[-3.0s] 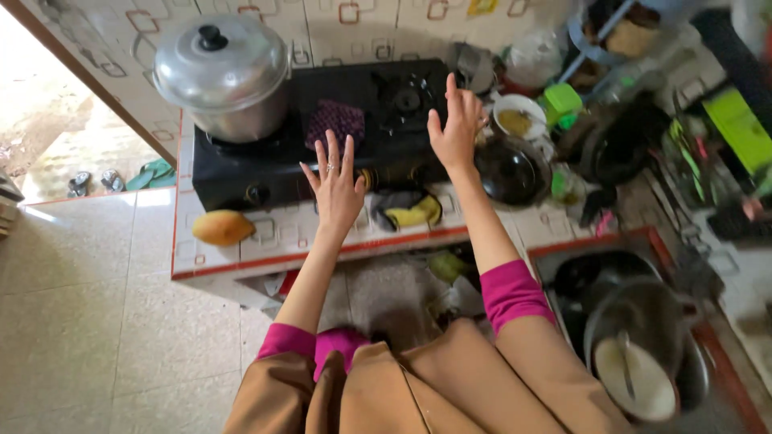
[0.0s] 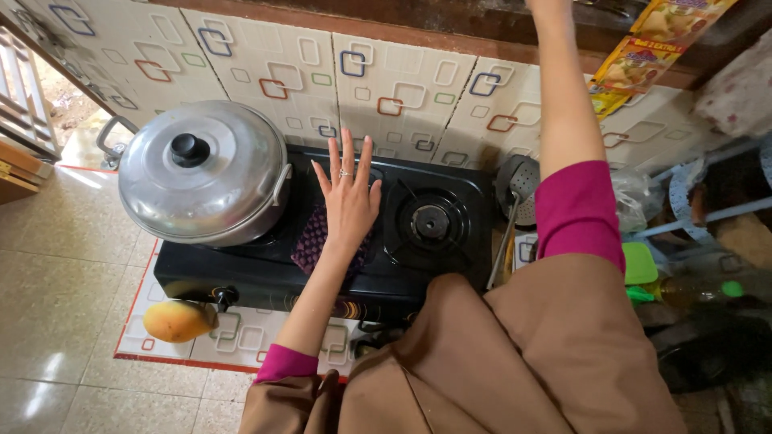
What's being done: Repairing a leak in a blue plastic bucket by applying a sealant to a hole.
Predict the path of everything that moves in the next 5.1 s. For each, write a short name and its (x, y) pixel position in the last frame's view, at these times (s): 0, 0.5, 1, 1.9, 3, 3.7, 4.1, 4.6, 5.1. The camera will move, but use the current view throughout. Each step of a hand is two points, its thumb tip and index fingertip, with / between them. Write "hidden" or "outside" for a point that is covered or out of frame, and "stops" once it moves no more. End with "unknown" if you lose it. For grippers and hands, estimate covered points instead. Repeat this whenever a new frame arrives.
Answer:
empty clear plastic bag: hidden hidden hidden hidden (575, 208) (550, 318) (566, 258) (572, 206) (484, 196)
plastic bag of eggs: (631, 199) (631, 199) (631, 199) (607, 198) (654, 205) (609, 202) (592, 200) (601, 209) (614, 220)
left hand: (379, 184)/(368, 138) (454, 189)/(457, 139) (538, 239)/(568, 198) (566, 243)/(595, 212) (569, 234)/(571, 225) (571, 288)/(563, 289) (547, 237)/(560, 232) (532, 198)/(546, 183) (457, 195)/(448, 174)

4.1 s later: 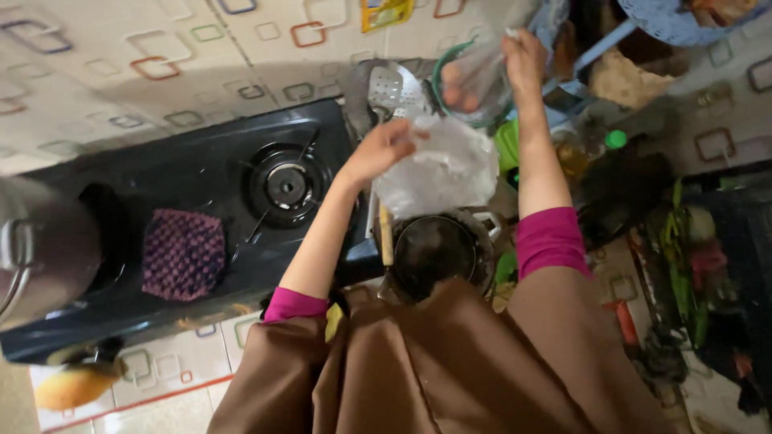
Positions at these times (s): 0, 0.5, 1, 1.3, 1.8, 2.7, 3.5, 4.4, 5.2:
empty clear plastic bag: (439, 166) (409, 113) (284, 149) (120, 284) outside outside outside outside outside
plastic bag of eggs: (472, 77) (475, 88) (480, 101) (480, 101) hidden hidden hidden hidden hidden
left hand: (411, 151)/(426, 139) (362, 120)/(371, 95) (251, 161)/(230, 139) (86, 302)/(33, 285) outside outside outside outside outside
right hand: (505, 38)/(508, 45) (489, 45)/(501, 33) (278, 69)/(291, 72) (43, 243)/(82, 210) outside outside outside outside outside

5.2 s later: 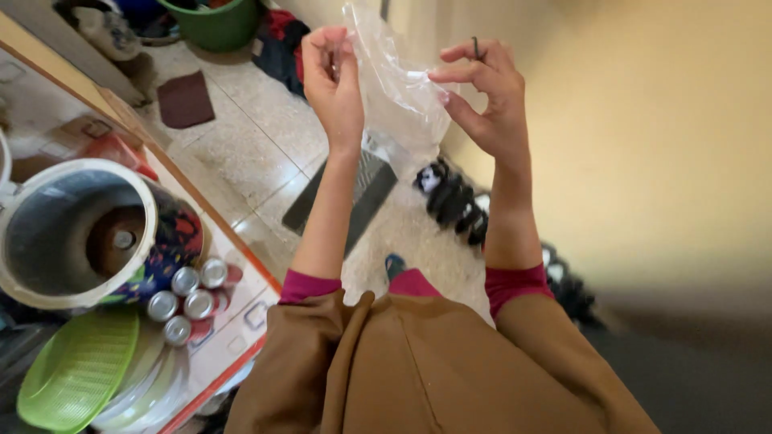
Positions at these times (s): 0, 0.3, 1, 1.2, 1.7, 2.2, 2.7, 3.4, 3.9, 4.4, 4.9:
empty clear plastic bag: (396, 90) (416, 11) outside outside outside outside outside outside outside outside outside
left hand: (348, 47)/(343, 41) outside outside outside outside outside outside outside outside outside outside
right hand: (443, 97)/(442, 78) outside outside outside outside outside outside outside outside unknown

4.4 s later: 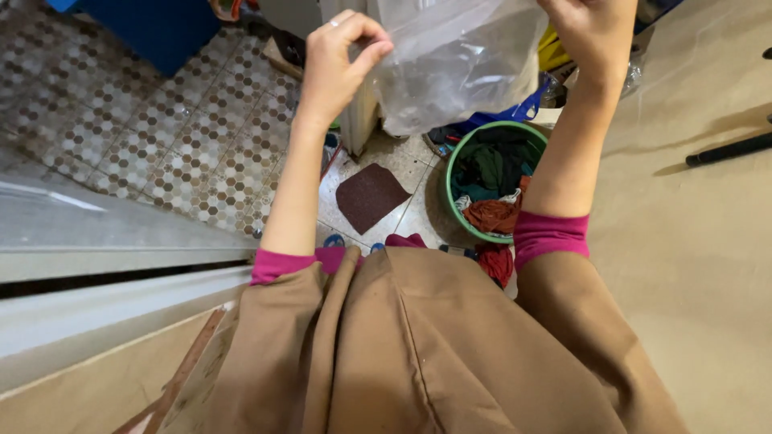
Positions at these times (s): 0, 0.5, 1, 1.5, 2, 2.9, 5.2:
empty clear plastic bag: (456, 63) (411, 28) (366, 32) outside (338, 3) (320, 36) outside
left hand: (391, 47)/(382, 44) outside outside outside outside outside unknown

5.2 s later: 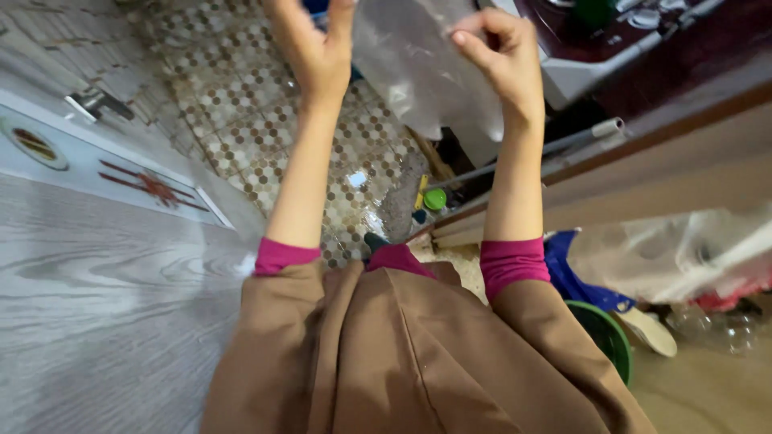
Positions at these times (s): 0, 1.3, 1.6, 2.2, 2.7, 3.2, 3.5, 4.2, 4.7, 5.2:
empty clear plastic bag: (422, 66) outside outside outside outside outside outside outside outside outside
right hand: (451, 41)/(456, 34) outside outside outside outside outside outside outside outside outside

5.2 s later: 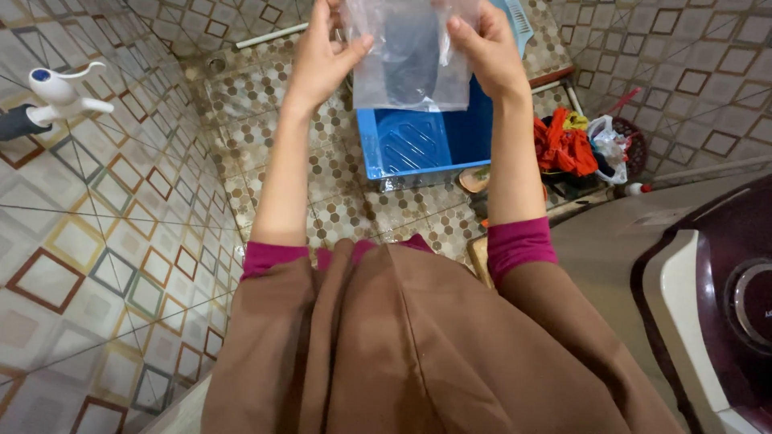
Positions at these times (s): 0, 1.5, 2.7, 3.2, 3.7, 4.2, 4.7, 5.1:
empty clear plastic bag: (410, 54) (407, 47) (380, 27) (382, 46) (399, 53) (387, 49) (341, 59) (268, 36)
left hand: (371, 36)/outside (358, 59)/(370, 23) (398, 39)/outside (380, 52)/(363, 15) (402, 81)/(381, 37) (351, 68)/(343, 50) (304, 71)/(292, 54) (244, 73)/(233, 64)
right hand: (450, 25)/(444, 16) (455, 49)/(460, 12) (414, 65)/(400, 0) (404, 26)/outside (421, 4)/outside (442, 21)/(446, 17) (437, 49)/(427, 35) (379, 108)/(392, 101)

